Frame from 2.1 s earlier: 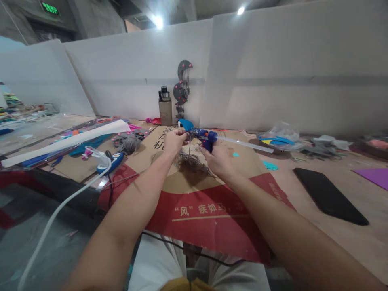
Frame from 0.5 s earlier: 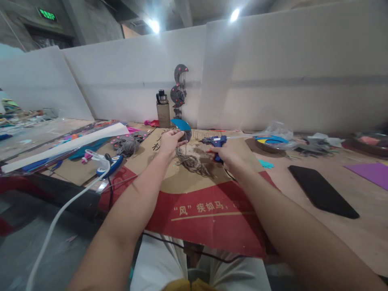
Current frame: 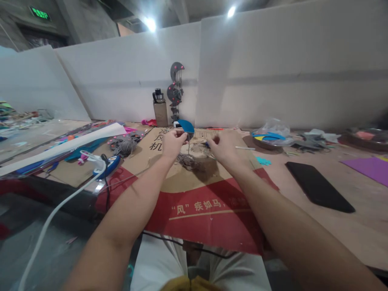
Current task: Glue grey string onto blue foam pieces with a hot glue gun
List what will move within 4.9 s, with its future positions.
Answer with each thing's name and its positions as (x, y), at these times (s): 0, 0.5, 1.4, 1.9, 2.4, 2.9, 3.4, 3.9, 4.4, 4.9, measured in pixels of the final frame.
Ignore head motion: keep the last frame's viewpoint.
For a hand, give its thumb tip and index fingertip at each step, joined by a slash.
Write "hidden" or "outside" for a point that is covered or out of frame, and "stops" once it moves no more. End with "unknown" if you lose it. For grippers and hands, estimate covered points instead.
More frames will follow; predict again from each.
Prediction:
blue hot glue gun: (215, 141) (227, 149) stops
blue foam crescent: (187, 128) (197, 132) (198, 132) (197, 132) (196, 132) (196, 133) (198, 133) (196, 133) (198, 130) (198, 131)
loose bundle of grey string: (189, 162) (194, 162) (194, 161) (195, 162) (195, 162) (195, 163) stops
left hand: (187, 133)/(187, 133) (195, 137)/(195, 136) (197, 136)/(196, 137) (195, 136)/(195, 137) (194, 136)/(194, 138) (194, 137)/(194, 139) (196, 140)/(193, 138) (194, 134)/(195, 138) (196, 131)/(194, 134) (205, 147)/(199, 139)
right hand: (207, 141)/(212, 143) (200, 138)/(202, 141) (207, 137)/(206, 139) (206, 138)/(205, 139) (201, 139)/(207, 141) (201, 140)/(209, 142) (202, 140)/(207, 143) stops

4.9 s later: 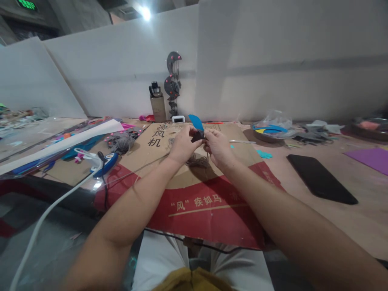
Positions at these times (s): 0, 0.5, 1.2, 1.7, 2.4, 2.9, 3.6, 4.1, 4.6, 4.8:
blue hot glue gun: (228, 143) (228, 143) (228, 143) (228, 143) (228, 143) (216, 142) (209, 116) (196, 125) stops
blue foam crescent: (197, 125) (204, 126) (204, 127) (205, 126) (197, 121) (185, 114) (175, 112) (178, 112) stops
loose bundle of grey string: (196, 160) (196, 160) (196, 160) (197, 160) (190, 159) (185, 157) stops
left hand: (204, 142)/(198, 134) (199, 135)/(197, 132) (197, 131)/(195, 130) (196, 131)/(196, 128) (193, 128)/(193, 123) (182, 122)/(182, 117) (173, 119)/(172, 116) (174, 120)/(174, 116) stops
right hand: (202, 130)/(205, 135) (199, 134)/(199, 134) (200, 132)/(199, 133) (201, 132)/(199, 134) (189, 143)/(183, 136) (219, 149)/(222, 149) (204, 129)/(204, 126) (198, 137)/(195, 135) stops

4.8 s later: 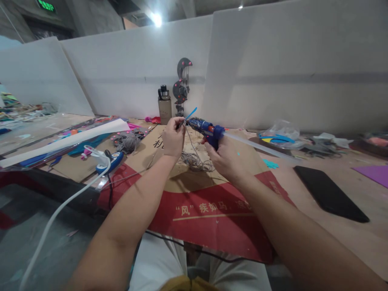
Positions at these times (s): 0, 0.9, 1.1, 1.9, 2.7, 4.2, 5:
blue hot glue gun: (208, 130) (207, 131) (207, 131) (207, 131) (208, 131) (225, 148) (240, 158)
blue foam crescent: (190, 116) (189, 115) (190, 115) (191, 115) (192, 116) (195, 116) (212, 126)
loose bundle of grey string: (195, 161) (195, 161) (195, 161) (195, 161) (195, 161) (195, 161) (204, 163)
left hand: (185, 123)/(185, 120) (185, 123)/(185, 120) (185, 123)/(185, 120) (185, 124)/(185, 120) (187, 123)/(186, 121) (186, 126)/(191, 120) (205, 133)/(205, 129)
right hand: (207, 142)/(203, 140) (207, 143)/(203, 141) (206, 142)/(203, 141) (205, 141)/(204, 139) (205, 142)/(204, 139) (229, 149)/(234, 151) (209, 135)/(208, 137)

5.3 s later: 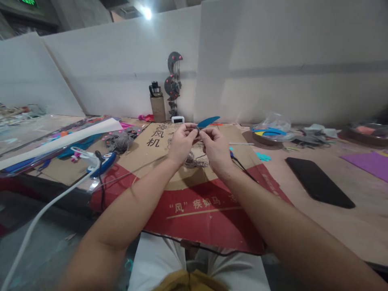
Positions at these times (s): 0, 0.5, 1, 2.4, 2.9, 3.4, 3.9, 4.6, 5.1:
blue hot glue gun: (231, 153) (231, 153) (231, 153) (219, 136) (211, 99) (203, 118) (197, 132) (200, 130) (204, 128)
blue foam crescent: (205, 123) (206, 122) (205, 123) (178, 115) (174, 118) (180, 119) (184, 119) (182, 117) (181, 115)
loose bundle of grey string: (195, 161) (195, 161) (194, 160) (186, 157) stops
left hand: (198, 129)/(197, 127) (198, 128)/(194, 128) (196, 125)/(193, 127) (172, 115)/(170, 121) (168, 121)/(167, 125) (174, 122)/(172, 126) (177, 122)/(175, 126) (176, 120)/(172, 125) (174, 119)/(172, 123)
right hand: (201, 131)/(200, 134) (202, 132)/(200, 132) (203, 131)/(202, 133) (218, 146)/(220, 146) (200, 114)/(204, 110) unknown

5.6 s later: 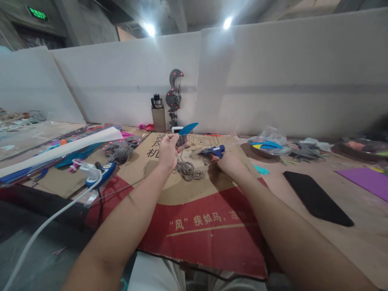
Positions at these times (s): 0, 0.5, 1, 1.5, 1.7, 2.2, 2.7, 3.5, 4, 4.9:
blue hot glue gun: (215, 152) (223, 159) stops
blue foam crescent: (187, 130) (196, 139) (203, 139) (204, 140) (204, 139) (203, 139) (204, 140) (201, 141) (195, 140) (197, 141)
left hand: (179, 132)/(177, 136) (193, 140)/(190, 141) (196, 140)/(191, 143) (196, 141)/(192, 144) (196, 142)/(193, 144) (194, 143)/(195, 144) (196, 142)/(190, 143) (201, 150)/(200, 147) (200, 146)/(200, 147) (198, 147)/(196, 151)
right hand: (214, 158)/(219, 159) (190, 152)/(199, 145) (206, 143)/(205, 146) (210, 142)/(207, 146) (209, 143)/(207, 147) (206, 144)/(206, 148) (206, 144)/(207, 148) (201, 148)/(200, 149) (204, 147)/(205, 143) (203, 147)/(203, 151)

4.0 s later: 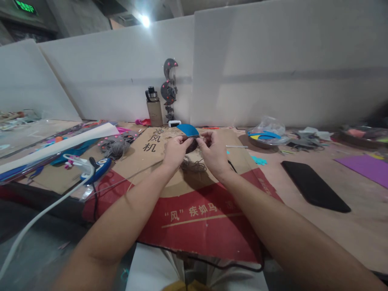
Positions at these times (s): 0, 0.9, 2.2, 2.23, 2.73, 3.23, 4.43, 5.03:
blue hot glue gun: (219, 150) (219, 150) (219, 150) (219, 150) (213, 148) hidden (195, 137) (198, 136)
blue foam crescent: (190, 132) (191, 133) (174, 126) (172, 125) (163, 124) (170, 125) (176, 126) (173, 126)
loose bundle of grey string: (192, 164) (187, 162) (183, 162) stops
left hand: (194, 139)/(195, 139) (193, 139)/(191, 143) (175, 130)/(175, 132) (173, 130)/(172, 131) (164, 128)/(164, 128) (171, 130)/(172, 131) (178, 133)/(177, 135) (175, 130)/(174, 133)
right hand: (198, 138)/(200, 135) (198, 139)/(199, 143) (190, 147)/(189, 152) (188, 150)/(188, 155) (215, 152)/(222, 155) unknown

